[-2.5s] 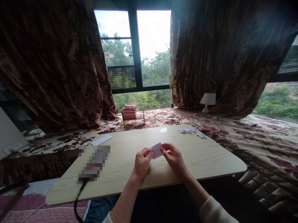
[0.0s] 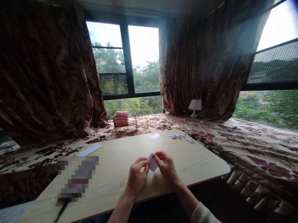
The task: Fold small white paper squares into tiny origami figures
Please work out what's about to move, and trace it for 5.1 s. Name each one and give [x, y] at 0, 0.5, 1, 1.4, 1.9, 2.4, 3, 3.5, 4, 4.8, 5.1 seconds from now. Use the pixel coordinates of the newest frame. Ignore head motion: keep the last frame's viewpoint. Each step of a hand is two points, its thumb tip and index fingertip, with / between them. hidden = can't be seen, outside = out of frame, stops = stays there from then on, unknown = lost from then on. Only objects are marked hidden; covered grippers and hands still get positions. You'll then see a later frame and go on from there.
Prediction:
left hand: [149, 163]/[154, 164] [149, 163]/[153, 167] [149, 163]/[153, 166] [148, 165]/[152, 169] [146, 167]/[148, 170] [149, 166]/[151, 162] [153, 165]/[154, 163] [152, 166]/[153, 169] [153, 167]/[153, 169] [146, 159]/[149, 166] [151, 163]/[150, 173]
right hand: [154, 155]/[154, 157] [154, 156]/[154, 151] [153, 157]/[152, 153] [152, 159]/[151, 157] [152, 160]/[152, 158] [153, 157]/[153, 158] [154, 155]/[153, 157] [154, 155]/[153, 157] [155, 156]/[154, 157] [156, 154]/[155, 154] [157, 154]/[155, 154]

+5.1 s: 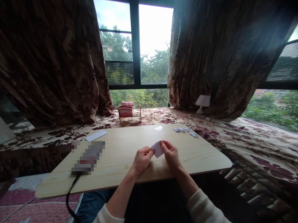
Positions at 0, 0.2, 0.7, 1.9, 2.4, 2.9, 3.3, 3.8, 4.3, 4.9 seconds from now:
small white paper square: [157, 149] [155, 149] [155, 156] [156, 154] [153, 149] [153, 147] [155, 149] [154, 151] stops
left hand: [155, 150]/[154, 159] [151, 147]/[152, 155] [152, 152]/[155, 157] [151, 150]/[153, 153] [148, 148]/[150, 151] [148, 147]/[149, 148] [152, 149]/[153, 151] [153, 150]/[155, 154] [152, 152]/[155, 153] [150, 151]/[154, 152]
right hand: [161, 142]/[159, 143] [159, 143]/[158, 144] [154, 149]/[152, 150] [154, 148]/[153, 151] [164, 141]/[161, 142] [154, 148]/[152, 151] [158, 145]/[156, 148] [155, 151]/[153, 147] [156, 152]/[152, 152] [156, 152]/[152, 153]

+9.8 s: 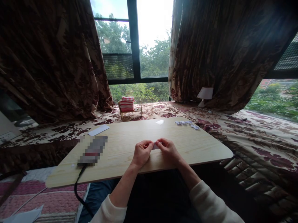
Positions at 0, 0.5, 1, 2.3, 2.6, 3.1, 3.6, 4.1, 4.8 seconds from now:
small white paper square: [155, 146] [155, 146] [154, 147] [163, 139] [157, 144] [156, 145] [154, 139] [157, 141] [156, 147]
right hand: [156, 143]/[156, 145] [156, 142]/[156, 146] [155, 144]/[156, 147] [162, 135]/[162, 133] [157, 138]/[157, 141] [158, 137]/[158, 135] [159, 135]/[157, 138] [159, 136]/[158, 135] [155, 139]/[154, 141]

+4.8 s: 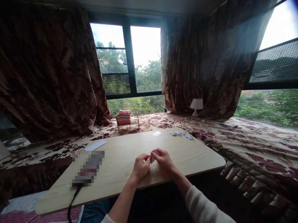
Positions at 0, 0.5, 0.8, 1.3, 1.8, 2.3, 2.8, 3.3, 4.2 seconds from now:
small white paper square: [152, 159] [152, 154] [151, 154] [150, 155] [151, 155] [153, 155] [148, 151] [149, 152] [151, 151]
left hand: [151, 156]/[153, 160] [150, 155]/[149, 152] unknown
right hand: [151, 150]/[151, 152] [155, 148]/[154, 145] [153, 148]/[154, 145] [153, 148]/[153, 145] [151, 149]/[150, 148] [153, 147]/[153, 145] [154, 147]/[153, 153] [153, 148]/[151, 150] [153, 149]/[152, 148]

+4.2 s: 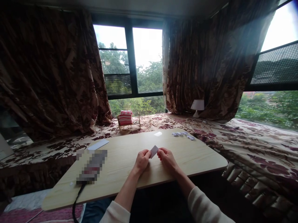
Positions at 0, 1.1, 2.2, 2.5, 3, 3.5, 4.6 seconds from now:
right hand: [156, 149]/[155, 148] [155, 150]/[154, 152] [154, 150]/[155, 155] [156, 149]/[155, 154] [155, 151]/[155, 153] [153, 152]/[154, 155] [154, 152]/[153, 155]

